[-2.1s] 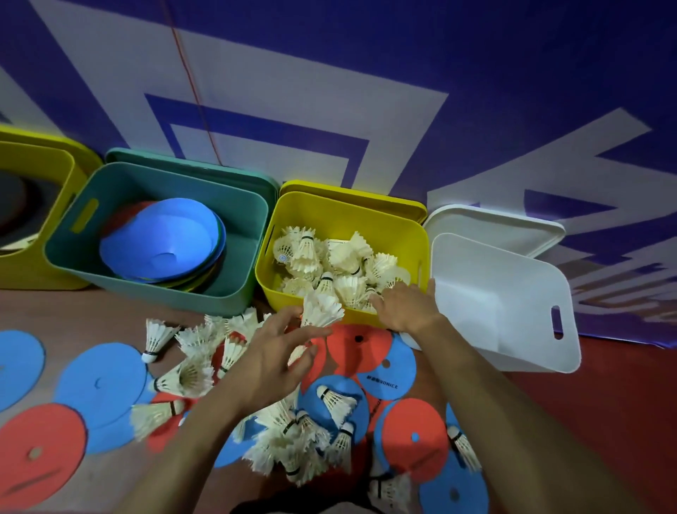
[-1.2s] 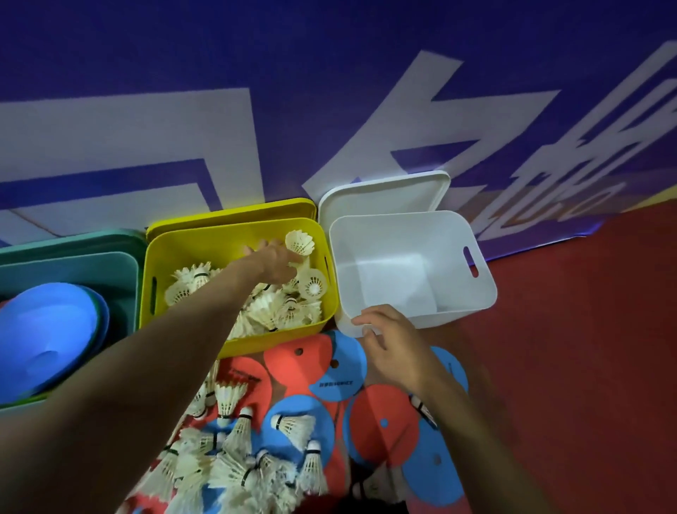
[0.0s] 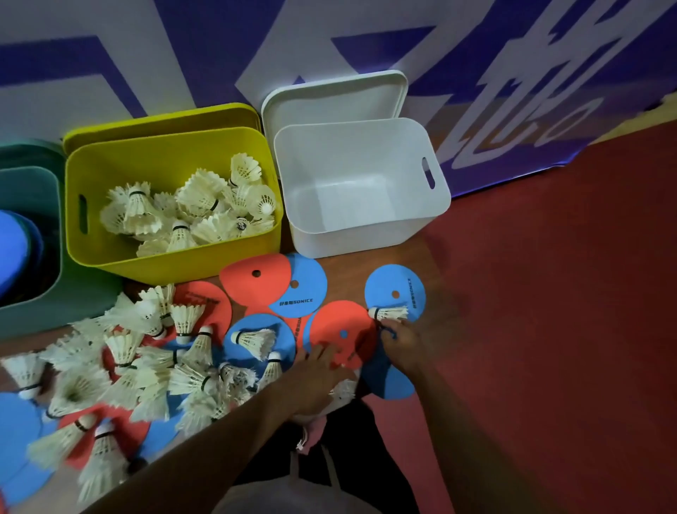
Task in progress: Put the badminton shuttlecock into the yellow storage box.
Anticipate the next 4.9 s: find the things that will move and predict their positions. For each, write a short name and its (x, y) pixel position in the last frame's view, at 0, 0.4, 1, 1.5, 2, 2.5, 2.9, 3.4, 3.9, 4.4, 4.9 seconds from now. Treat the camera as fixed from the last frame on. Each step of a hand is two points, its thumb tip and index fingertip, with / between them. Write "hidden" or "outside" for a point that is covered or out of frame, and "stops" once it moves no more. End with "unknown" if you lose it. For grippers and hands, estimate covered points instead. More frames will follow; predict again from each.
white shuttlecock: (388, 315) (382, 316) (291, 244) (243, 205) (249, 198) (249, 198) hidden hidden hidden hidden hidden
white shuttlecock: (341, 392) (344, 387) (231, 299) (157, 257) (133, 159) (114, 173) stops
white shuttlecock: hidden hidden hidden hidden (160, 302) (160, 302) (160, 302) (160, 302) (104, 322) (110, 229) (136, 240)
white shuttlecock: (186, 320) (186, 320) (186, 320) (186, 320) (186, 320) (186, 320) (186, 320) (186, 320) (185, 325) (181, 266) (191, 248)
left hand: (330, 393)/(355, 369) (335, 389)/(343, 375) (228, 316)/(222, 306) (160, 268)/(155, 264) (137, 166)/(138, 166) (113, 236)/(127, 231) (154, 319)/(140, 306) (133, 318)/(135, 323) (78, 344)/(84, 337) (80, 234)/(87, 242) (100, 238)/(104, 224)
right hand: (386, 333)/(378, 329) (383, 340)/(369, 332) (303, 264)/(288, 250) (238, 227)/(237, 214) (231, 228)/(231, 202) (230, 224)/(228, 196) (228, 231)/(231, 190) (185, 317)/(180, 322) (189, 338)/(195, 345) (198, 282)/(180, 281) (212, 266)/(188, 264)

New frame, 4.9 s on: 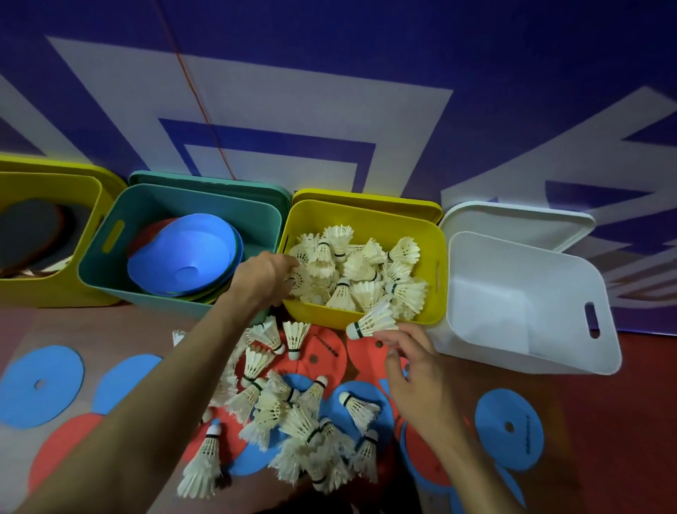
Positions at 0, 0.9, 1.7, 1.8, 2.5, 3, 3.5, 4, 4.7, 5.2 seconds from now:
white shuttlecock: (372, 321) (300, 277) (298, 283) stops
white shuttlecock: hidden (272, 388) (272, 388) (278, 391) (278, 384) (310, 322) (330, 262) (359, 239) (386, 235) (386, 235)
white shuttlecock: (312, 395) (312, 395) (312, 395) (309, 400) (325, 371) (363, 326) (381, 281) hidden hidden hidden
left hand: (294, 277)/(298, 264) (240, 355)/(252, 347) (257, 384)/(269, 373) (266, 392)/(274, 380) (273, 409)/(289, 394) (300, 349)/(317, 331) (323, 279)/(333, 264) (355, 256)/(364, 238) (323, 299)/(331, 288) (312, 420)/(309, 400)
right hand: (392, 349)/(373, 339) (285, 286)/(297, 305) (319, 379)/(307, 375) (320, 397)/(309, 382) (321, 405)/(307, 366) (359, 359)/(346, 321) (377, 292)/(372, 263) (394, 325)/(382, 310) (397, 353)/(384, 340) (349, 424)/(348, 423)

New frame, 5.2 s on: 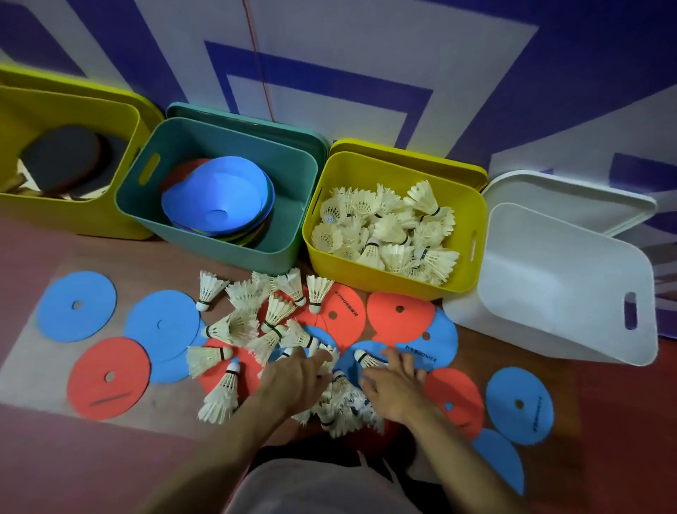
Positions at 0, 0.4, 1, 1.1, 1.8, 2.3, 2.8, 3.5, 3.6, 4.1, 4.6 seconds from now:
white shuttlecock: (369, 362) (387, 350) (416, 237) (411, 252) hidden hidden hidden hidden hidden hidden hidden
white shuttlecock: (327, 358) (332, 349) (355, 316) (362, 291) (365, 234) (366, 232) (366, 232) (366, 232) (366, 232) hidden hidden
white shuttlecock: (377, 410) (377, 410) (377, 410) (377, 410) (377, 410) (376, 414) (412, 405) (501, 409) (512, 412) (506, 356) (458, 224)
white shuttlecock: hidden hidden (356, 389) (356, 389) (356, 389) (353, 393) (375, 405) (379, 398) (388, 397) (420, 374) (388, 276)
left hand: (331, 369)/(327, 351) (341, 368)/(343, 350) (352, 339)/(367, 322) (358, 315)/(373, 298) (358, 247)/(364, 248) (351, 375)/(357, 365) (386, 394)/(374, 373) (377, 352)/(359, 368) (382, 351)/(376, 362) (416, 348)/(414, 345) (381, 252)/(391, 250)
right hand: (364, 379)/(362, 378) (385, 365)/(376, 356) (411, 245)/(407, 234) (405, 261)/(404, 249) (436, 342)/(430, 319) (376, 417)/(371, 397) (423, 420)/(408, 388) (519, 424)/(494, 383) (532, 426)/(503, 386) (526, 366)/(496, 329) (474, 240)/(459, 198)

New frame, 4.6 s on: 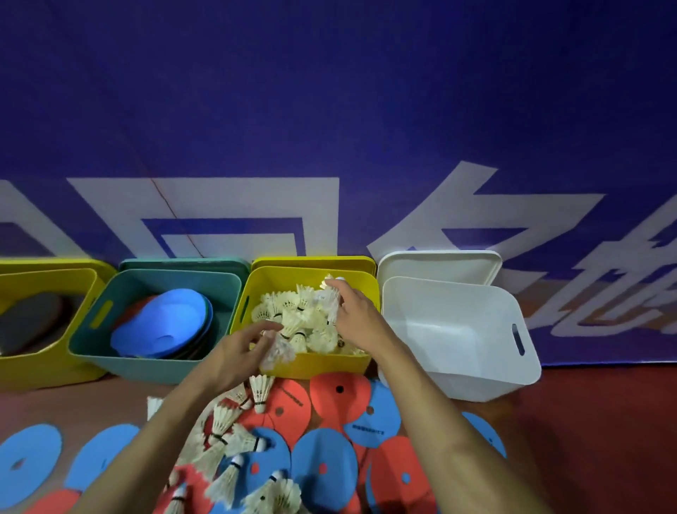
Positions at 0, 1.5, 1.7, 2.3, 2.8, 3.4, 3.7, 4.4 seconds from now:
white shuttlecock: hidden (282, 496) (284, 481) (279, 337) hidden hidden hidden hidden
white shuttlecock: hidden (259, 504) (258, 491) (259, 478) (254, 430) (258, 355) (265, 325) (260, 337)
white shuttlecock: hidden hidden hidden hidden hidden (334, 383) (342, 378) (342, 315)
left hand: (273, 333)/(284, 330) outside/(242, 511) outside/(251, 508) (251, 511)/(263, 493) (249, 466)/(259, 446) (259, 368)/(259, 333) (265, 335)/(261, 313) (240, 374)/(244, 360)
right hand: (346, 308)/(329, 281) outside (307, 508)/(286, 502) (298, 358)/(281, 345) (276, 423)/(264, 405) (332, 398)/(335, 375) (341, 390)/(346, 377) (336, 324)/(340, 317)

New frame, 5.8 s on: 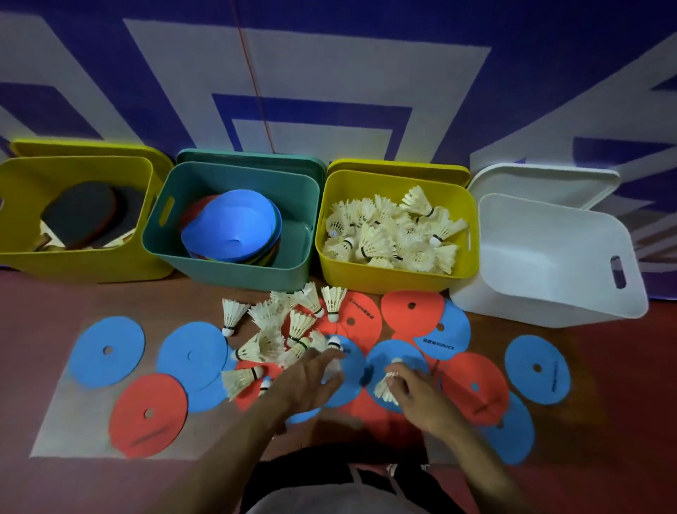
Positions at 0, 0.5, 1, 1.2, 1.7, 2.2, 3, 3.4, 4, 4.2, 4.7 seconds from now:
white shuttlecock: (389, 386) (420, 333) (442, 324) (447, 335) (420, 266) (341, 223) hidden hidden hidden hidden hidden
white shuttlecock: (332, 358) (355, 234) (364, 246) (350, 249) (350, 249) hidden hidden hidden hidden hidden hidden
white shuttlecock: (324, 346) (324, 346) (324, 346) (324, 346) (324, 346) (324, 346) (319, 347) (353, 332) (431, 211) (425, 216) (452, 223)
white shuttlecock: hidden (295, 357) (295, 357) (295, 357) (295, 357) (295, 357) (293, 349) (311, 347) (331, 332) (333, 287) (367, 214)
left hand: (342, 376)/(343, 354) (372, 239)/(366, 224) (378, 263)/(367, 235) (376, 260)/(360, 264) (361, 272)/(351, 262) (277, 317)/(279, 311) (292, 357)/(293, 356) (315, 359)/(316, 350) (341, 335)/(343, 314) (351, 297)/(353, 277) (384, 223)/(384, 213)
right hand: (391, 380)/(386, 374) (425, 332)/(417, 320) (452, 322)/(439, 309) (455, 333)/(446, 321) (433, 262)/(421, 247) (345, 223)/(340, 207) (330, 369)/(324, 361) (362, 363)/(351, 344) (433, 241)/(418, 223) (431, 247)/(420, 236) (436, 273)/(428, 254)

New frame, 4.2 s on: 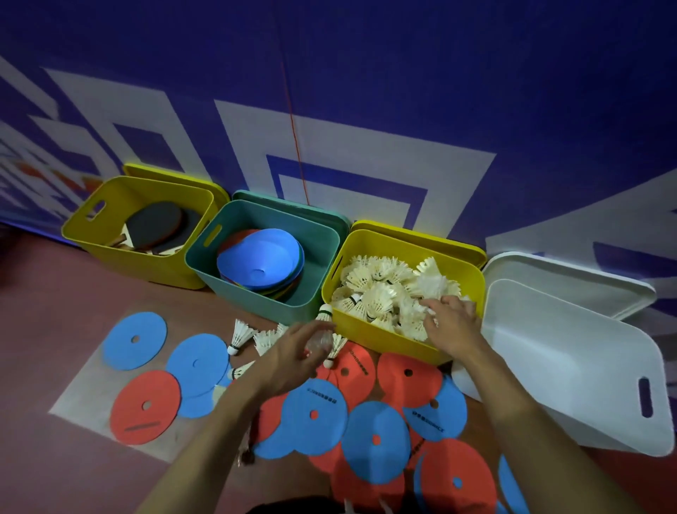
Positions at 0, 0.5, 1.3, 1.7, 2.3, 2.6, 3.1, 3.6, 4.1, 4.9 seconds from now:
white shuttlecock: (429, 286) (455, 298) (455, 298) hidden hidden hidden hidden hidden hidden hidden
white shuttlecock: (320, 332) (372, 273) hidden hidden hidden hidden hidden hidden hidden hidden
white shuttlecock: (235, 435) (235, 435) (235, 435) (235, 433) (234, 434) (248, 423) (276, 404) (356, 313) (350, 279) hidden
white shuttlecock: hidden hidden hidden (255, 374) (243, 389) (256, 380) (350, 354) (432, 295) (438, 307) hidden
left hand: (329, 344)/(337, 327) (382, 284)/(386, 275) (329, 292)/(336, 282) (234, 438)/(238, 425) (208, 444)/(212, 441) (221, 446)/(232, 444) (278, 418)/(289, 401) (365, 319)/(374, 307) (358, 288)/(363, 275) (214, 375)/(224, 369)
right hand: (428, 317)/(421, 304) (426, 344)/(424, 323) (406, 346)/(409, 328) (295, 419)/(292, 402) (258, 436)/(256, 434) (276, 429)/(271, 427) (361, 385)/(350, 376) (430, 325)/(420, 308) (417, 332)/(422, 315) (262, 411)/(256, 369)

